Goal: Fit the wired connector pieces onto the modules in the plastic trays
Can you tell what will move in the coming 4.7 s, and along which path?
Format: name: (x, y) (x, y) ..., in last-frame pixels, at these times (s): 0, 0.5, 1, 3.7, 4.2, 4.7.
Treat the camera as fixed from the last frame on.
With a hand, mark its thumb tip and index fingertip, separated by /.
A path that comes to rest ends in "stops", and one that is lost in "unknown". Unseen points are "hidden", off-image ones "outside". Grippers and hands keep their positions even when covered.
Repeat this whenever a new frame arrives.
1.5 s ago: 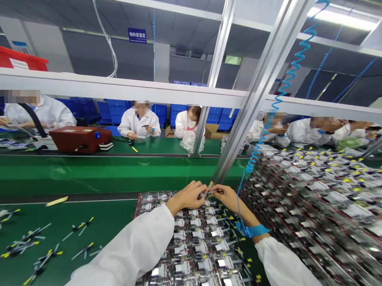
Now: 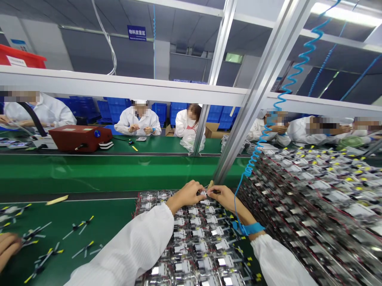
black wired connector with yellow tab: (85, 249) (85, 249) (85, 249) outside outside outside
left hand: (206, 198)/(205, 193) (206, 198)/(206, 193) (206, 199)/(206, 193) outside outside outside

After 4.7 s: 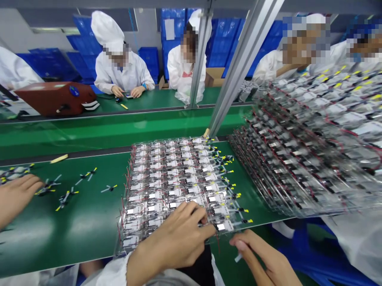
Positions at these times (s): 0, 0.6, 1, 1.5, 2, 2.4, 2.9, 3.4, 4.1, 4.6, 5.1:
black wired connector with yellow tab: (223, 250) (222, 235) (213, 230) (212, 232) (211, 230) (211, 230) (210, 229) (210, 228) (222, 226) stops
black wired connector with yellow tab: (110, 188) (110, 188) (110, 188) (110, 188) (110, 188) (110, 188) (110, 188) (110, 188) (110, 188) (109, 190) (214, 240)
left hand: (201, 236)/(207, 237) (209, 243)/(209, 241) (208, 240)/(213, 232) (209, 239)/(212, 230) (208, 241)/(211, 230) (207, 239)/(208, 231) (207, 237)/(208, 231) (209, 236)/(208, 231) (155, 214)/(163, 210) (105, 194)/(108, 194) (213, 242)/(218, 244)

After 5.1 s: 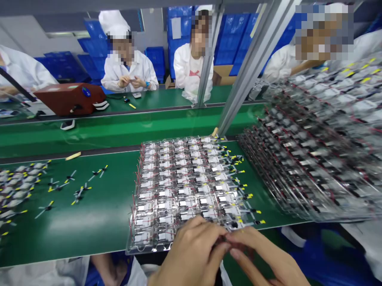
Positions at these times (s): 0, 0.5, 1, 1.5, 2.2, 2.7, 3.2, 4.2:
black wired connector with yellow tab: (227, 238) (239, 226) (244, 221) (221, 211) (218, 209) stops
left hand: (226, 241)/(232, 242) (211, 214)/(216, 214) (203, 213)/(214, 218) (215, 217)/(217, 212) stops
right hand: (230, 246)/(225, 242) (244, 236)/(235, 221) (248, 232)/(240, 219) (225, 212)/(218, 214) (222, 210)/(217, 210) (223, 209)/(218, 214) (220, 209)/(215, 213) (219, 210)/(216, 216)

